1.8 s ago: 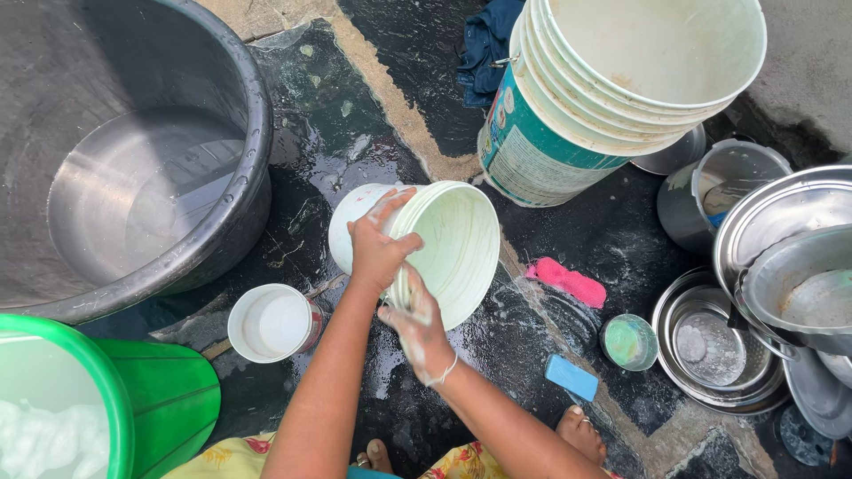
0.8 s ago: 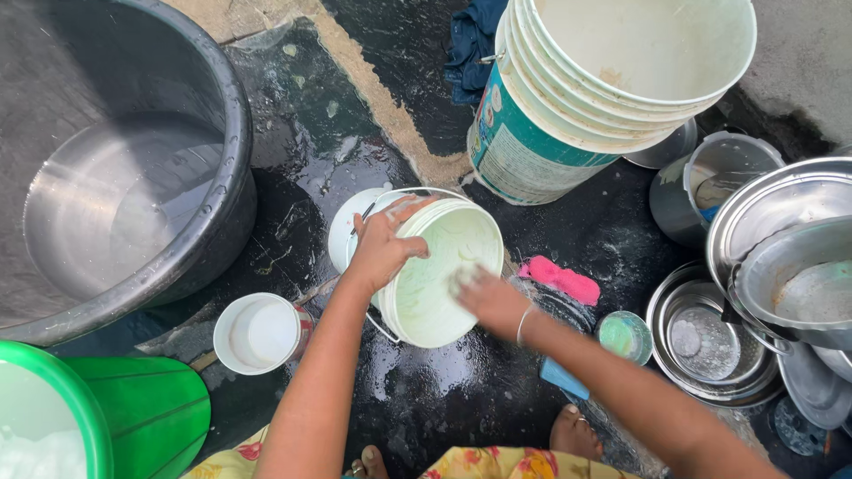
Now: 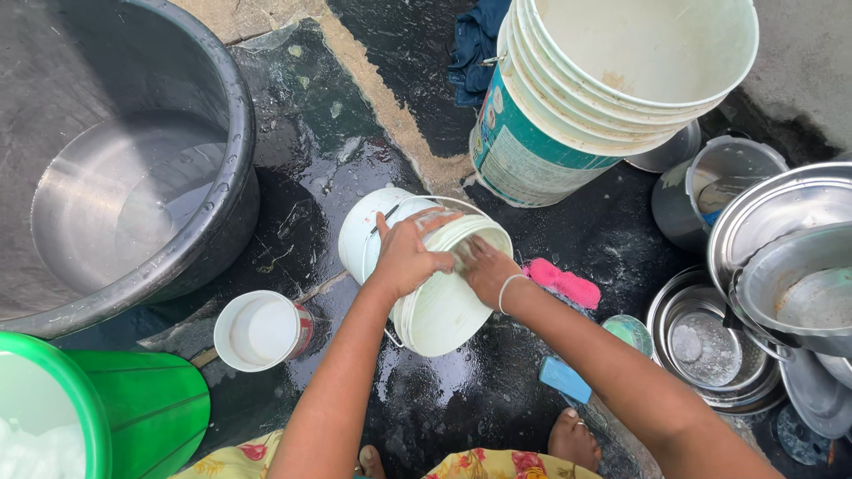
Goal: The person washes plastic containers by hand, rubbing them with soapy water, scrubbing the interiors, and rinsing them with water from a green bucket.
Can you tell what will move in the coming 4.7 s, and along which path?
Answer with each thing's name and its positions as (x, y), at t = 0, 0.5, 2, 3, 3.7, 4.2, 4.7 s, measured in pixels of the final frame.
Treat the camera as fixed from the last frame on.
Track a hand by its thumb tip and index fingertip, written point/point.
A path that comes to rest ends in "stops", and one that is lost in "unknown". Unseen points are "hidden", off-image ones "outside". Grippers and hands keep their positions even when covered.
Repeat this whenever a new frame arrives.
small white plastic bucket: (426, 269) (429, 262) (416, 262) (426, 236) (438, 244) stops
pale green scrubbing cloth: (461, 255) hidden (416, 260) hidden hidden hidden hidden
left hand: (450, 272)/(461, 223) (430, 264)/(442, 213) (399, 259)/(418, 208) (418, 268)/(432, 217) (439, 223)/(439, 191) (443, 230)/(445, 194) (435, 228)/(438, 196)
right hand: (473, 284)/(461, 265) (381, 348)/(374, 329) (390, 265)/(392, 247) (376, 271)/(372, 240) (401, 285)/(399, 275) (387, 272)/(382, 248) (387, 232)/(383, 222)

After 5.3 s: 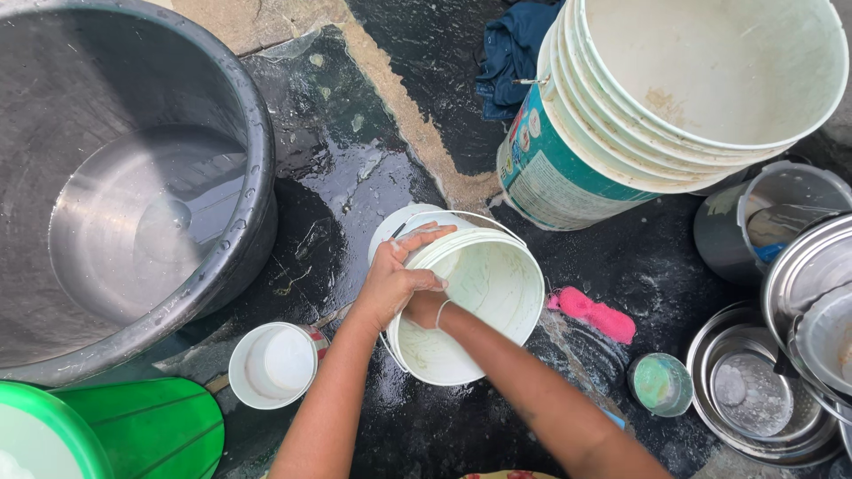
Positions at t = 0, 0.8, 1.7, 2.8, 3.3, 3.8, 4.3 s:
small white plastic bucket: (458, 295) (464, 297) (461, 300) (462, 311) (469, 326) (462, 308) (469, 308)
pale green scrubbing cloth: hidden hidden hidden hidden (487, 329) (452, 369) (434, 355)
left hand: (438, 286)/(451, 235) (443, 291)/(460, 239) (456, 303)/(475, 247) (448, 306)/(460, 249) (463, 316)/(479, 262) (435, 288)/(419, 236) (462, 292)/(449, 233)
right hand: (398, 295)/(393, 258) (425, 270)/(425, 243) (444, 290)/(438, 258) (384, 348)/(392, 317) (501, 368)/(477, 322) (439, 377)/(436, 348) (408, 355)/(408, 336)

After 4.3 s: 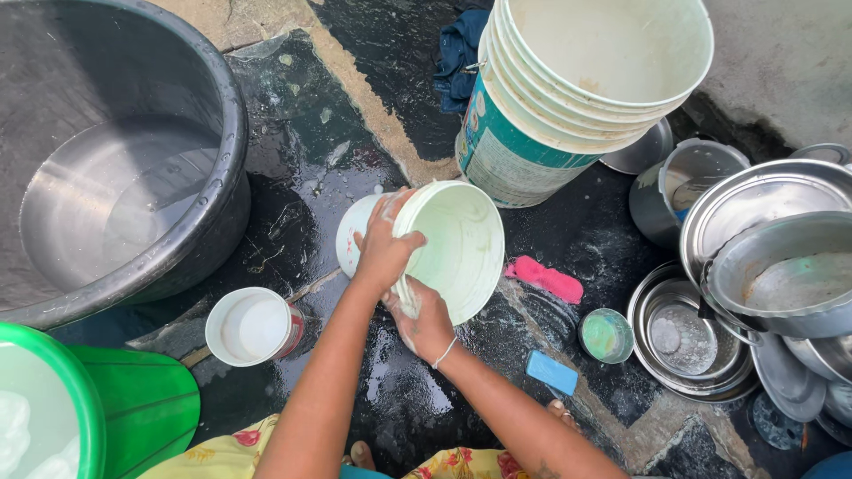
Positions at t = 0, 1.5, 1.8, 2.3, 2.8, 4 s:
small white plastic bucket: (429, 250) (447, 236) (408, 218) (381, 230) (381, 230) (364, 222)
red and white plastic tub: (254, 326) (254, 326) (254, 326) (252, 314) (309, 375) (121, 197)
pale green scrubbing cloth: (402, 298) hidden (414, 301) (517, 236) (508, 301) (508, 301)
left hand: (423, 242)/(411, 194) (424, 238)/(431, 193) (355, 213)/(345, 196) (328, 313)/(297, 296) (298, 354)/(315, 294) outside
right hand: (379, 302)/(380, 289) (373, 282)/(376, 264) (408, 298)/(404, 285) (528, 212)/(512, 219) (476, 199)/(471, 196) (378, 225)/(386, 218)

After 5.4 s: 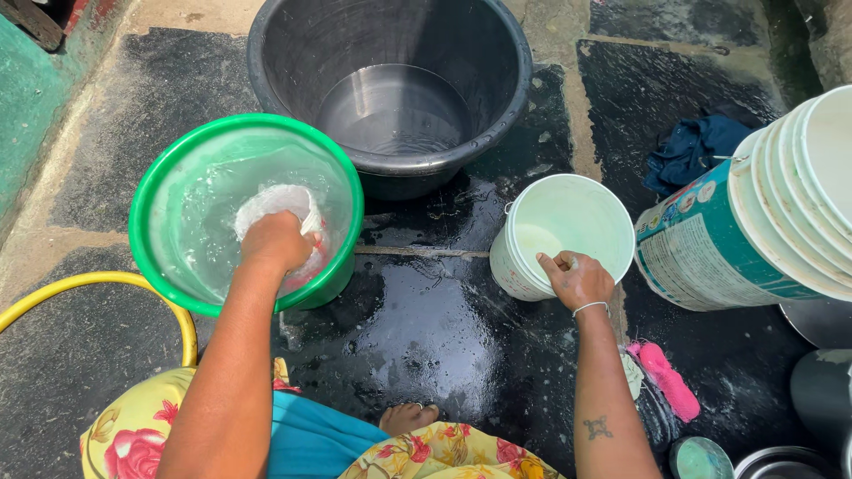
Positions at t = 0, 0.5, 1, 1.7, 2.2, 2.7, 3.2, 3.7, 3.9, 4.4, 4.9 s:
small white plastic bucket: (564, 239) (572, 267) (567, 265) (614, 253) (570, 202) (611, 207) (614, 196) (644, 237) (647, 241) (635, 258) (670, 225)
red and white plastic tub: (282, 229) (357, 164) (542, 324) (485, 261) (493, 266) (578, 295) (581, 287) (563, 239) (564, 244) (585, 280) (561, 262)
left hand: (311, 238)/(292, 232) (371, 182)/(348, 179) (585, 311)/(560, 291) (503, 263)/(485, 251) (513, 272)/(500, 261) (615, 301)/(594, 280) (632, 286)/(615, 270) (601, 242)/(578, 225) (607, 244)/(587, 225) (629, 277)/(608, 254) (605, 256)/(585, 235)
right hand: (538, 256)/(552, 267) (538, 326)/(543, 311) (631, 250)/(618, 241) (578, 305)/(583, 302) (623, 241)/(602, 235) (589, 245)/(579, 242) (595, 242)/(574, 240) (667, 274)/(645, 271) (697, 300)/(666, 285) (684, 325)/(649, 299) (622, 258)/(621, 250)

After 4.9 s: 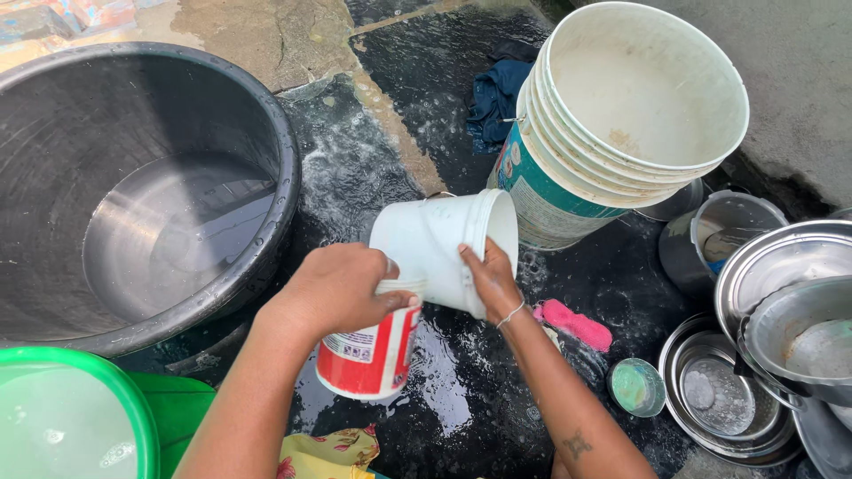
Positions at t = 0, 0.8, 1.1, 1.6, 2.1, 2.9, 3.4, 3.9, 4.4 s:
small white plastic bucket: (446, 250) (471, 249) (450, 299) (450, 299) (450, 299) (425, 265) (425, 259) (433, 254) (418, 277)
red and white plastic tub: (369, 339) (427, 366) (382, 381) (427, 290) (488, 225) (16, 437) (89, 464) (45, 476) (259, 379)
left hand: (411, 303)/(389, 281) (436, 351)/(430, 325) (409, 357)/(405, 335) (457, 246)/(462, 260) (415, 188)/(439, 210) outside (81, 416)/(70, 422) outside (260, 398)/(247, 387)
right hand: (459, 251)/(457, 239) (433, 306)/(438, 296) (448, 361)/(435, 289) (524, 244)/(481, 245) (520, 224)/(490, 211) (414, 320)/(422, 304) (413, 317)/(420, 302) (413, 318)/(420, 302) (452, 248)/(436, 238)

